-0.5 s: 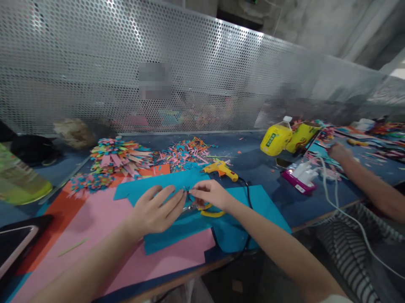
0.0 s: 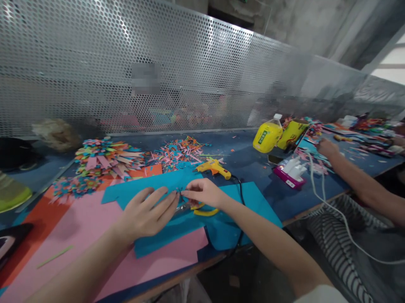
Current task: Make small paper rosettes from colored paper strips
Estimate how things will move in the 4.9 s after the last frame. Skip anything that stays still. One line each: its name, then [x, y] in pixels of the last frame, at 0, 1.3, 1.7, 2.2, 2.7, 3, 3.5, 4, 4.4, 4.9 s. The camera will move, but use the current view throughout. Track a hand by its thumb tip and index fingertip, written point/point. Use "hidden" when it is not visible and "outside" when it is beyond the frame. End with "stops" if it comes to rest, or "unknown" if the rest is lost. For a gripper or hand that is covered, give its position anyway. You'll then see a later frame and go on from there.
left hand: [171, 203]/[180, 201] [173, 210]/[184, 207] [173, 212]/[185, 207] [174, 212]/[185, 207] [173, 211]/[183, 204] [172, 209]/[183, 203] [175, 206]/[183, 200] [178, 197]/[179, 195] [181, 192]/[173, 181] [183, 193]/[175, 181]
right hand: [180, 195]/[188, 199] [180, 194]/[187, 198] [181, 196]/[188, 198] [182, 196]/[187, 200] [183, 195]/[187, 200] [182, 195]/[187, 199] [189, 188]/[192, 200] [231, 189]/[230, 190] [197, 194]/[195, 187] [187, 191]/[186, 191]

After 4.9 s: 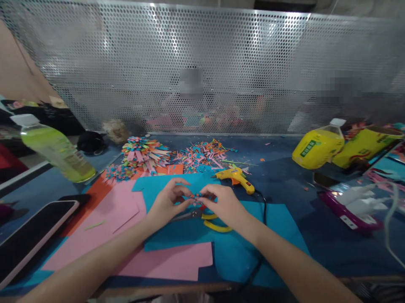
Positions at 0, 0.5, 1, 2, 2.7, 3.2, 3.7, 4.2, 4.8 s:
small pink and blue paper rosette: [197, 200] [197, 203] [196, 204] [196, 200] [201, 199] [198, 197] [189, 196] stops
left hand: [194, 200]/[188, 186] [193, 202]/[189, 187] [192, 201]/[188, 187] [191, 197]/[187, 186] [196, 196]/[194, 185] [187, 202]/[188, 194] [180, 208]/[189, 206] [182, 211]/[191, 207] [181, 214]/[192, 211]
right hand: [198, 199]/[198, 199] [198, 201]/[197, 200] [199, 201]/[198, 202] [200, 195]/[199, 200] [204, 197]/[203, 200] [208, 192]/[207, 200] [189, 193]/[194, 200] stops

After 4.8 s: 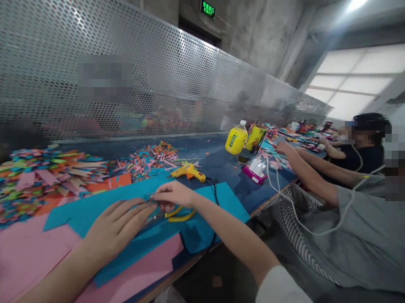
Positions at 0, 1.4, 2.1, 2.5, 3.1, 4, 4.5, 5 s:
small pink and blue paper rosette: [151, 199] [149, 203] [147, 206] [151, 197] [152, 199] [160, 191] [167, 174] [171, 171]
left hand: [143, 221]/[156, 210] [142, 197]/[137, 189] [142, 199]/[137, 188] [142, 199]/[135, 187] [143, 201]/[135, 182] [143, 204]/[145, 193] outside unknown
right hand: [150, 196]/[156, 203] [148, 207]/[156, 204] [150, 210]/[153, 205] [154, 194]/[157, 194] [151, 203]/[155, 199] [156, 192]/[162, 189] [165, 176]/[170, 171] [171, 170]/[175, 164]

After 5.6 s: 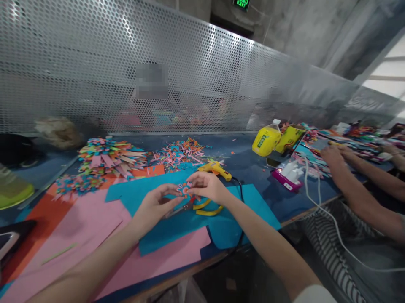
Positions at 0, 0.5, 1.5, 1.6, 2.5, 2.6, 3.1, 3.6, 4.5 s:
left hand: [183, 196]/[179, 191] [181, 192]/[178, 190] [184, 195]/[181, 193] [184, 195]/[181, 194] [180, 189]/[180, 191] [179, 188]/[180, 191] [182, 192]/[181, 192] [181, 192]/[183, 190] [184, 197]/[182, 191]
right hand: [189, 191]/[188, 182] [189, 193]/[189, 183] [190, 189]/[187, 188] [189, 189]/[186, 189] [188, 196]/[190, 196] [189, 195]/[191, 195] [187, 198]/[191, 197] [187, 195]/[192, 196] [187, 197]/[189, 197]

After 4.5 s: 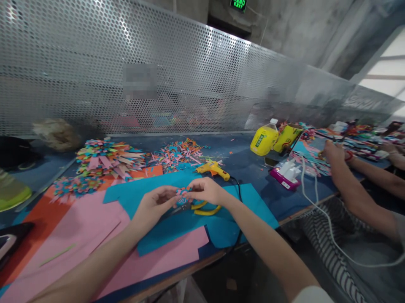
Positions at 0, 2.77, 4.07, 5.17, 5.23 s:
small pink and blue paper rosette: [183, 196] [179, 188] [182, 181] [177, 188] [177, 188]
left hand: [182, 197]/[180, 192] [177, 190]/[175, 188] [178, 192]/[177, 187] [156, 186]/[164, 182] [141, 182]/[148, 174]

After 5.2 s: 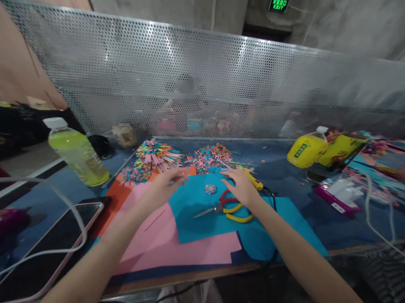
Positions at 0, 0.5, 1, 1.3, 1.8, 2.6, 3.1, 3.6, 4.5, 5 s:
scissors with red and yellow handles: [223, 208] [222, 209] [222, 208] [221, 206] [205, 208] hidden hidden [163, 204] [190, 189] [232, 177]
small blue paper piece: hidden hidden hidden hidden hidden hidden hidden hidden [163, 172] [201, 170]
left hand: [185, 179]/[189, 173] [161, 185]/[159, 176] [162, 180]/[157, 182] [159, 173]/[157, 175] [162, 170]/[159, 175] [162, 171]/[158, 177] [161, 171]/[157, 175] [162, 172]/[156, 177] [165, 173]/[160, 177] [205, 175]/[196, 178]
right hand: [223, 180]/[219, 174] [234, 207]/[223, 196] [244, 202]/[230, 199] [242, 199]/[232, 198] [203, 188]/[199, 222] unknown

